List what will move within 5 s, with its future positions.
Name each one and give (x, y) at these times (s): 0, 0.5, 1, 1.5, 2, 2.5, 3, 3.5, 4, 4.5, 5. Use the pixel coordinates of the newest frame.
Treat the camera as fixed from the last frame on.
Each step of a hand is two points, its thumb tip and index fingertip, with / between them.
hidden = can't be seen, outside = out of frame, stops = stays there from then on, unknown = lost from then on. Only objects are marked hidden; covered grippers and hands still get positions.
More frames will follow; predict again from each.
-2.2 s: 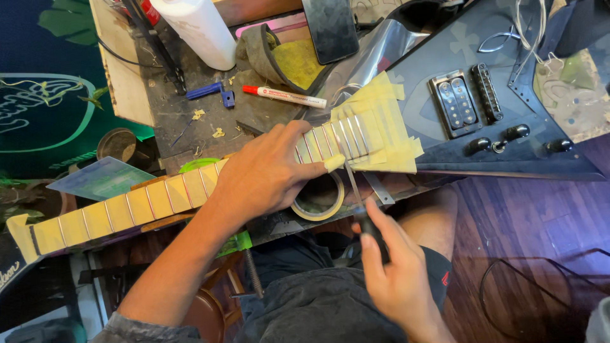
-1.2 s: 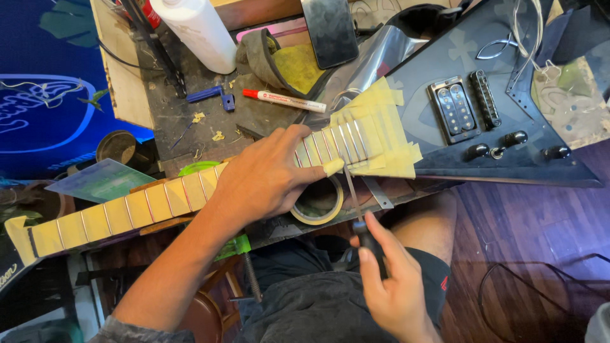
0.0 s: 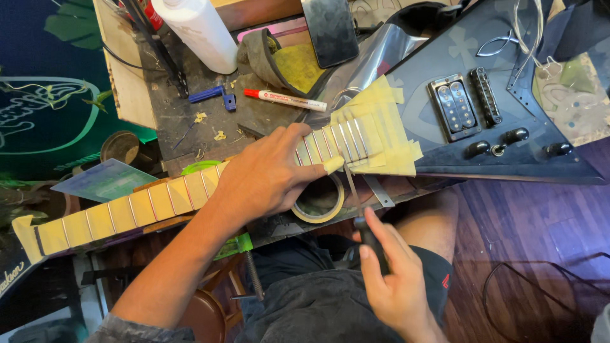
metal fret file with black handle: (358, 209) (361, 193) (353, 183) (359, 182) (362, 219) (362, 213) (360, 201) (349, 175) (360, 194) (354, 194) (365, 191)
left hand: (305, 183)/(326, 169) (312, 179)/(322, 168) (309, 179)/(328, 164) (309, 178)/(325, 168) (304, 180)/(324, 172) (315, 171)/(318, 164) (316, 172)/(319, 166) (313, 177)/(328, 164) (302, 177)/(326, 172) stops
right hand: (365, 248)/(367, 212) (370, 230)/(369, 193) (364, 219)/(363, 183) (367, 220)/(372, 181) (369, 259)/(372, 224) (373, 251)/(373, 214) (367, 231)/(367, 195) (356, 212)/(360, 177) (367, 229)/(370, 193) (363, 231)/(364, 195) (374, 233)/(373, 193)

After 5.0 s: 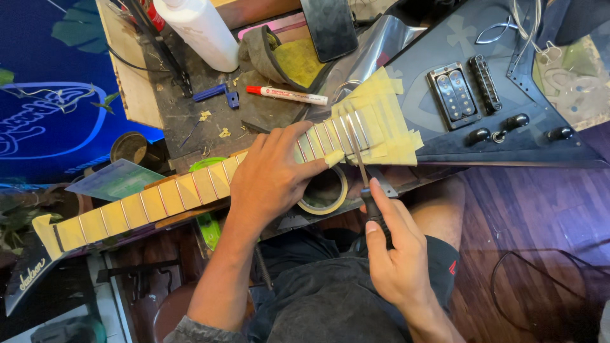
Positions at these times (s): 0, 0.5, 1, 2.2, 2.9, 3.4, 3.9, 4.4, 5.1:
metal fret file with black handle: (365, 182) (362, 209) (363, 206) (348, 164) (364, 200) (361, 200) (362, 192) (359, 191) (364, 203)
right hand: (375, 222)/(374, 183) (370, 247)/(371, 216) (371, 244)/(371, 211) (357, 202)/(358, 163) (374, 239)/(373, 203) (369, 238)/(370, 204) (371, 230)/(373, 193) (368, 230)/(369, 193) (377, 242)/(373, 207)

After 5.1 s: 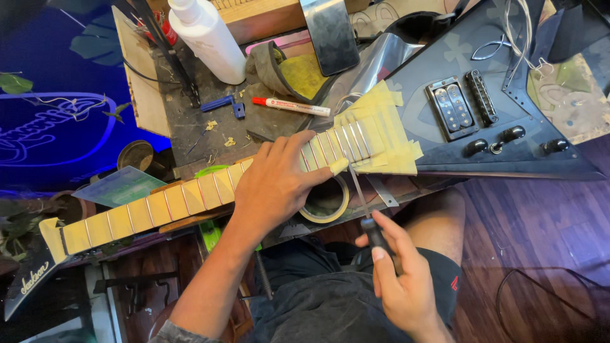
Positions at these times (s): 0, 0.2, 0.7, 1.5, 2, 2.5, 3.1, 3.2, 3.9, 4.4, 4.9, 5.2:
metal fret file with black handle: (365, 211) (357, 190) (351, 170) (360, 194) (357, 186) (366, 207) (354, 188) (348, 166) (363, 210) (364, 207) (359, 192) (356, 188)
left hand: (305, 177)/(332, 168) (304, 180)/(333, 166) (312, 178)/(331, 164) (317, 178)/(326, 165) (320, 174)/(325, 160) (320, 175)/(318, 173) (316, 178)/(330, 164) (313, 179)/(325, 166) stops
right hand: (379, 250)/(374, 214) (365, 225)/(365, 190) (362, 203)/(359, 170) (370, 231)/(368, 196) (365, 223)/(364, 187) (372, 241)/(371, 206) (361, 225)/(361, 191) (353, 198)/(353, 160) (369, 247)/(369, 212) (367, 248)/(361, 213) (360, 232)/(357, 196) (358, 233)/(358, 193)

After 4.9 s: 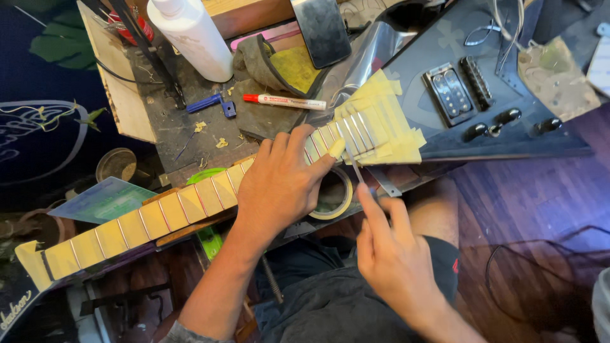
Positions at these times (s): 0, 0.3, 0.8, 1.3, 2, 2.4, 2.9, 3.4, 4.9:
metal fret file with black handle: (363, 185) (360, 181) (357, 184) (366, 197) (370, 202) (372, 210) (368, 200) (370, 204) (365, 190)
left hand: (318, 173)/(325, 160) (316, 175)/(324, 160) (320, 175)/(322, 166) (314, 177)/(328, 165) (309, 183)/(329, 175) (310, 181)/(331, 167) (312, 181)/(332, 165) (315, 178)/(328, 166) (317, 176)/(327, 161)
right hand: (368, 226)/(362, 189) (366, 226)/(363, 186) (365, 225)/(363, 189) (372, 233)/(368, 202) (375, 237)/(377, 205) (380, 249)/(379, 218) (375, 239)/(377, 203) (375, 245)/(373, 215) (369, 234)/(371, 196)

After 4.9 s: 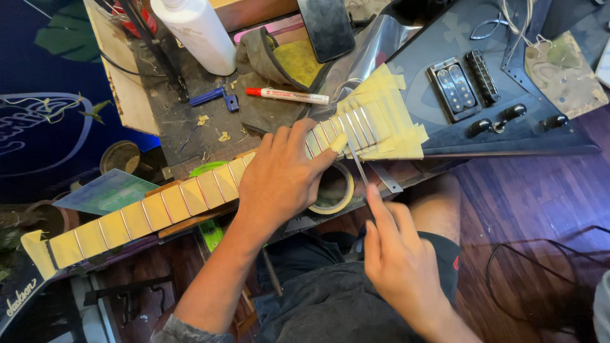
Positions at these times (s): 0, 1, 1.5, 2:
metal fret file with black handle: (366, 183) (371, 196) (373, 196) (369, 191)
right hand: (369, 228)/(372, 189) (378, 231)/(381, 199) (382, 233)/(384, 200) (377, 228)/(380, 193)

